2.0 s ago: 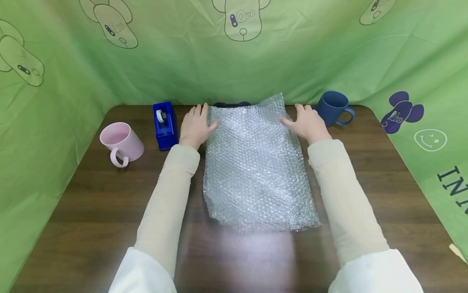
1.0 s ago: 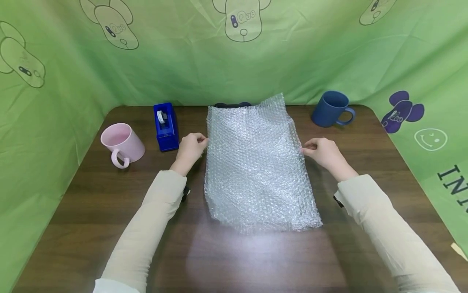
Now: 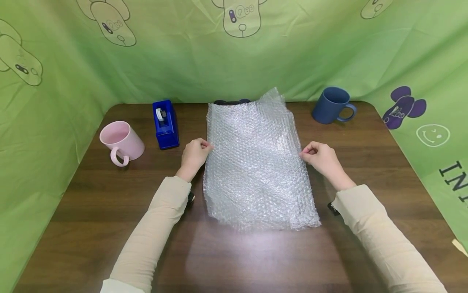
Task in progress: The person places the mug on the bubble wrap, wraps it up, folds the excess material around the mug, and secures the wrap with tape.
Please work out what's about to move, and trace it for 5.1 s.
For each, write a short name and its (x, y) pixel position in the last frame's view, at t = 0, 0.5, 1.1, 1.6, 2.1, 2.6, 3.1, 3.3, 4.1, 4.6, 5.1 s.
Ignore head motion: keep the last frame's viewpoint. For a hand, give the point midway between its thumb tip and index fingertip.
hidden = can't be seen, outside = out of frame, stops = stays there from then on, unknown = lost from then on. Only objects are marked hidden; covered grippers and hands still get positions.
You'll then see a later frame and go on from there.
clear bubble wrap sheet: (257, 160) (259, 157) (258, 156) (255, 159) (255, 158) (258, 155) (257, 152) (257, 153) (257, 155) (259, 150) (258, 149)
left hand: (215, 146) (213, 145) (211, 145) (210, 146) (211, 146) (211, 145) (213, 147) (212, 148) (213, 139) (207, 148) (210, 168)
right hand: (309, 155) (312, 148) (310, 144) (319, 181) (320, 204) (332, 186) (330, 163) (322, 172) (320, 182) (330, 162) (327, 145)

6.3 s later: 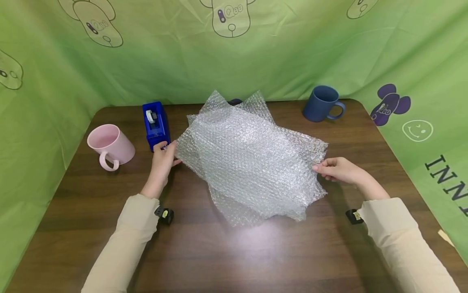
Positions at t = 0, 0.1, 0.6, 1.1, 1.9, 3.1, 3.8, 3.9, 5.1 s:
left hand: (173, 142) (174, 141) (181, 141) (180, 138) (181, 158) (188, 162) stops
right hand: (321, 172) (321, 172) (320, 165) (316, 169) (324, 144) (324, 160) stops

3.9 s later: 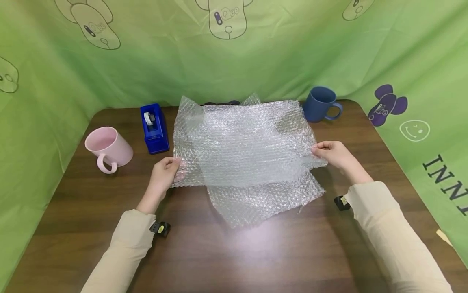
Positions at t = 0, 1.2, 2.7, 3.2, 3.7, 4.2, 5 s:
dark blue mug: (320, 104) (320, 104) (324, 102) (324, 107) (336, 107) (330, 96) (266, 114)

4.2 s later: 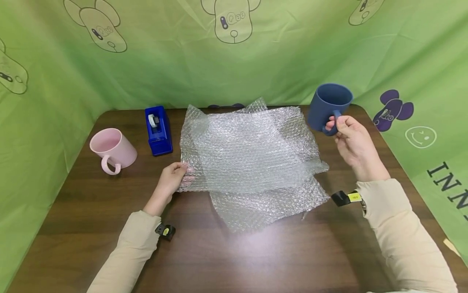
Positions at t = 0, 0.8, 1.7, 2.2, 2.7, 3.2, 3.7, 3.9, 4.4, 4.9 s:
clear bubble wrap sheet: (249, 151) (249, 150) (243, 153) (241, 154) (244, 156) (248, 157) (248, 157) (248, 158) (247, 158) (234, 151)
dark blue mug: (329, 107) (270, 123) (256, 131) (254, 135) stops
right hand: (344, 120) (273, 136) (248, 142) (244, 145) (242, 148) (274, 144) (325, 151) (322, 156) (315, 147) (296, 123)

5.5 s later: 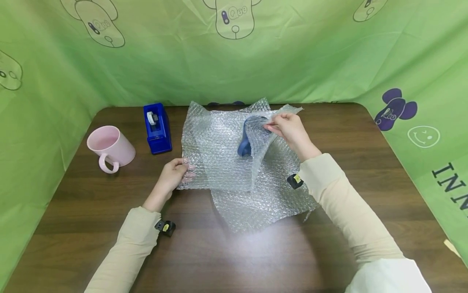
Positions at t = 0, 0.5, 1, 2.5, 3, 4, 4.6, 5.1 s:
clear bubble wrap sheet: (233, 150) (234, 150) (234, 150) (233, 149) (234, 147) (240, 154) (248, 149) (250, 148)
left hand: (191, 164) (191, 164) (190, 164) (193, 129) (203, 124) (251, 125) (256, 117) (256, 122)
right hand: (278, 118) (275, 120) (269, 134) (273, 140) (274, 141) (273, 141) (270, 139) (269, 140)

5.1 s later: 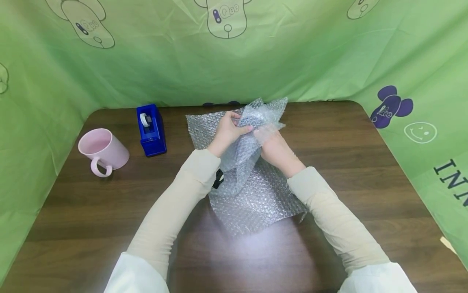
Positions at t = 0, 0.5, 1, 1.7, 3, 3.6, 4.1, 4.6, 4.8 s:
right hand: (264, 140) (266, 140) (270, 130) (268, 123) (280, 119) (279, 121) (265, 111) stops

